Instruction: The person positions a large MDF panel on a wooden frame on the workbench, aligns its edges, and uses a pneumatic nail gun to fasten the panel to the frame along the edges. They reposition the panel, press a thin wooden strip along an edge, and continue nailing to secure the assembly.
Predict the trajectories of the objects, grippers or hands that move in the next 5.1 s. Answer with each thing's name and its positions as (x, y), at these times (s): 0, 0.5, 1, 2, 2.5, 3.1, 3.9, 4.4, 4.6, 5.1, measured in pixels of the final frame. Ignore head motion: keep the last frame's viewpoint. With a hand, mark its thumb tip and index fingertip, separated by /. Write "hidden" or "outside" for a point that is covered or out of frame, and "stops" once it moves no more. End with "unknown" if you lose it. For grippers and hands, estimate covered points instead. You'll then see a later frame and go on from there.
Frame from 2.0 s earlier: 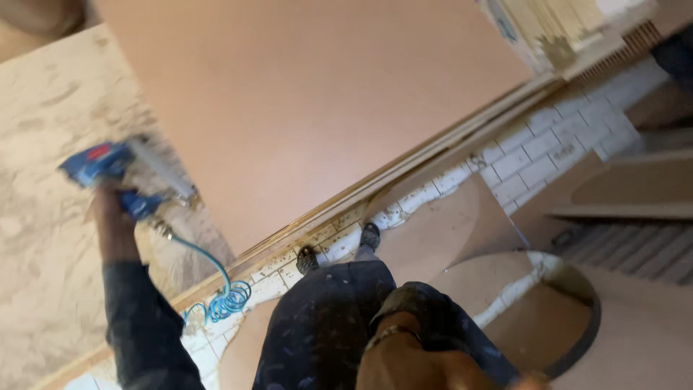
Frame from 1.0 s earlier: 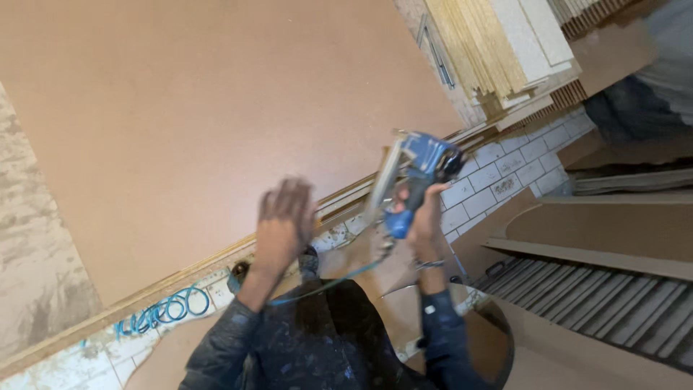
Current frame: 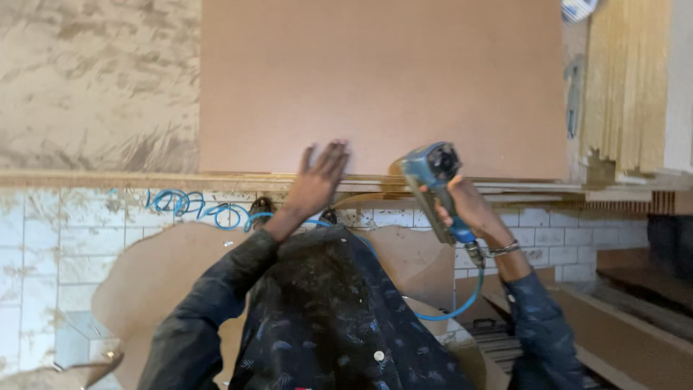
blue pneumatic nail gun: (437, 186) (337, 161) (422, 176) (459, 183) (453, 182) (476, 182) (143, 24) (108, 20) stops
large brown MDF panel: (381, 76) (381, 76) (381, 76) (381, 76) (381, 76) (381, 76) (381, 76) (381, 76) outside (416, 41)
left hand: (335, 176)/(343, 150) (277, 170)/(284, 151) (277, 175)/(281, 157) (273, 183)/(274, 170) (273, 182)/(274, 167) (274, 178)/(275, 162) (268, 180)/(255, 163) (206, 135)/(194, 137) (237, 123)/(220, 132) (222, 171)/(223, 188)
right hand: (446, 175)/(423, 192) (349, 155)/(346, 181) (444, 159)/(427, 189) (479, 168)/(448, 195) (469, 162)/(441, 192) (496, 168)/(467, 188) (118, 10)/(152, 0) (342, 179)/(343, 172) (398, 196)/(402, 190) (461, 196)/(443, 172)

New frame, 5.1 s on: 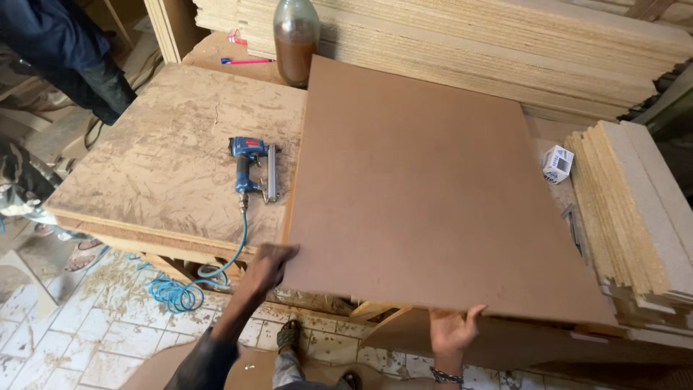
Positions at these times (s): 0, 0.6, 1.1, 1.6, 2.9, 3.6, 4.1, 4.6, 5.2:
large brown MDF panel: (428, 179) (379, 255) (391, 247) (403, 225) (415, 168) (415, 164) (424, 171) (422, 171) (418, 172)
left hand: (292, 249)/(288, 264) outside outside (247, 304)/(242, 279) (293, 248)/(291, 233) (287, 255)/(291, 240) (289, 245)/(284, 231) (288, 243)/(282, 228) (304, 263)/(289, 231)
right hand: (481, 305)/(464, 285) (523, 317)/(525, 308) (559, 359)/(549, 341) (566, 315)/(575, 291) (546, 200)/(554, 206) (539, 199)/(554, 193) (533, 194)/(549, 199) (536, 192)/(547, 198) (532, 204)/(558, 209)

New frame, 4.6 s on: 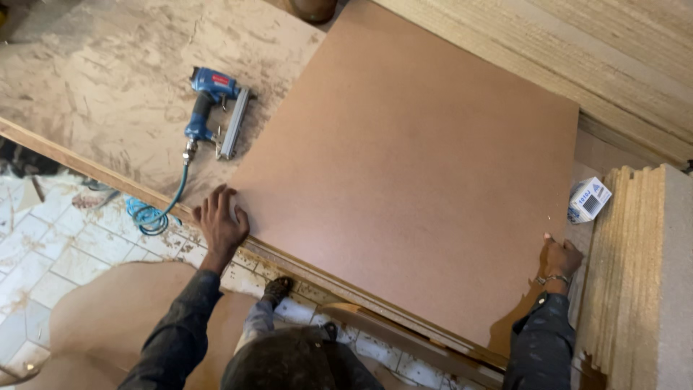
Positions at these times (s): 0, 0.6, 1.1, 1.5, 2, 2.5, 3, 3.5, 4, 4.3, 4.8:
left hand: (237, 208)/(233, 190) (251, 235)/(241, 195) (249, 235)/(242, 210) (251, 234)/(238, 199) (253, 232)/(242, 201) (256, 227)/(240, 198) (255, 229)/(242, 201) (257, 234)/(244, 205) (254, 232)/(242, 203) (255, 231)/(241, 200) (302, 154)/(271, 118)
right hand: (545, 225)/(556, 235) (535, 236)/(563, 251) (532, 237)/(562, 258) (534, 236)/(557, 250) (536, 236)/(553, 247) (534, 240)/(550, 250) (543, 235)/(557, 242) (541, 235)/(552, 248) (543, 237)/(552, 259) (540, 244)/(549, 261) (536, 216)/(546, 224)

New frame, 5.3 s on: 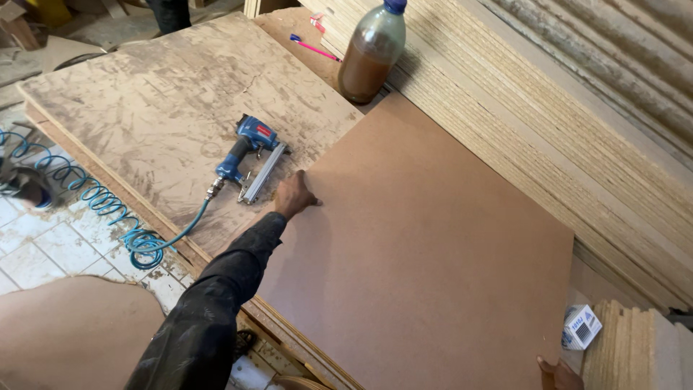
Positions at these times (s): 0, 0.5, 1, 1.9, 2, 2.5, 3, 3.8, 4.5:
large brown MDF panel: (417, 255) (413, 255) (421, 250) (416, 267) (417, 268) (423, 276) (414, 272) (414, 272) (421, 257)
pale particleboard strip: outside outside outside outside outside outside outside (357, 310) (358, 311)
left hand: (326, 201)/(304, 171) (323, 204)/(302, 172) (319, 207)/(298, 172) (230, 281)/(243, 246) (232, 276)/(243, 244) (242, 271)/(241, 243) (244, 271)/(238, 243) (333, 330)/(350, 289) (238, 289)/(244, 242)
right hand: (531, 341)/(537, 342) (531, 346)/(536, 346) (532, 343)/(539, 350) outside outside outside outside outside outside

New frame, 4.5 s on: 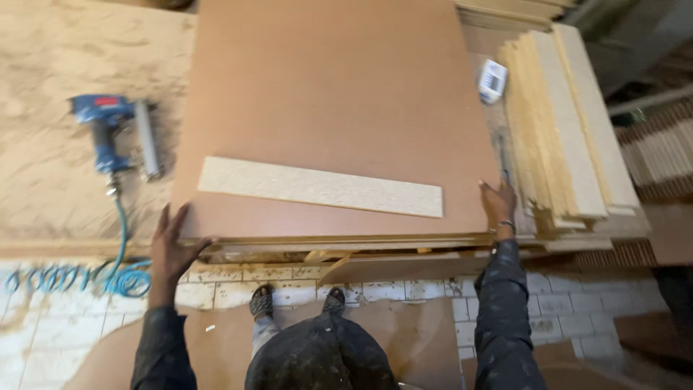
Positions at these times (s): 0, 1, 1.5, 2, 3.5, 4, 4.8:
large brown MDF panel: (330, 103) (336, 121) (333, 182) stops
pale particleboard strip: (321, 186) (321, 186) (322, 190) (384, 292) (355, 251) (349, 248) (351, 244)
left hand: (214, 241)/(185, 205) (218, 239)/(186, 214) (319, 215)/(311, 173) (347, 287)/(352, 255) (237, 261)/(241, 223) (234, 249)/(243, 226) (238, 250)/(247, 214)
right hand: (474, 173)/(502, 166) (476, 177)/(492, 168) (396, 263)/(399, 252) (412, 300)/(412, 292) (476, 258)/(479, 261) (469, 240)/(471, 242) (473, 236)/(477, 238)

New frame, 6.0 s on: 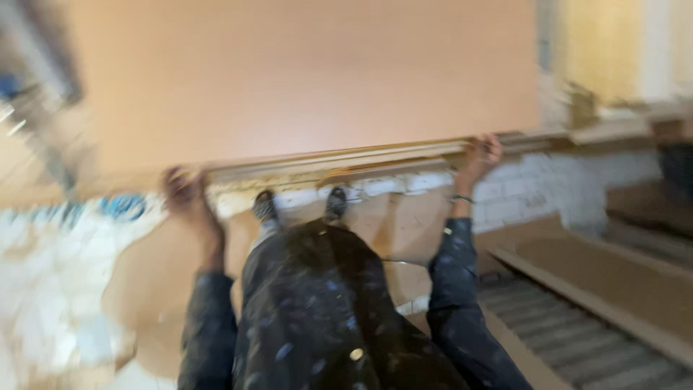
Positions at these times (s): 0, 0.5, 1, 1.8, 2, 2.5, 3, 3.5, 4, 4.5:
blue pneumatic nail gun: (33, 60) (33, 60) (33, 60) (33, 60) (33, 60) (33, 60) (33, 60) outside outside (294, 65)
pale particleboard strip: (341, 160) (351, 151) (339, 151) (331, 158) (337, 156) (343, 152) (339, 149) hidden hidden hidden
left hand: (201, 177)/(181, 170) (207, 154)/(199, 154) (193, 162)/(189, 160) (186, 165)/(184, 166) (187, 166)/(186, 164) (195, 161)/(192, 161) (169, 159)/(166, 158) (44, 59)/outside outside (324, 164)/(285, 121)
right hand: (488, 127)/(490, 126) (488, 120)/(487, 122) (485, 121)/(488, 122) (478, 130)/(480, 129) (480, 129)/(484, 128) (484, 123)/(488, 121) (493, 135)/(485, 131) (350, 184)/(350, 176) (251, 203)/(267, 170) (287, 125)/(294, 76)

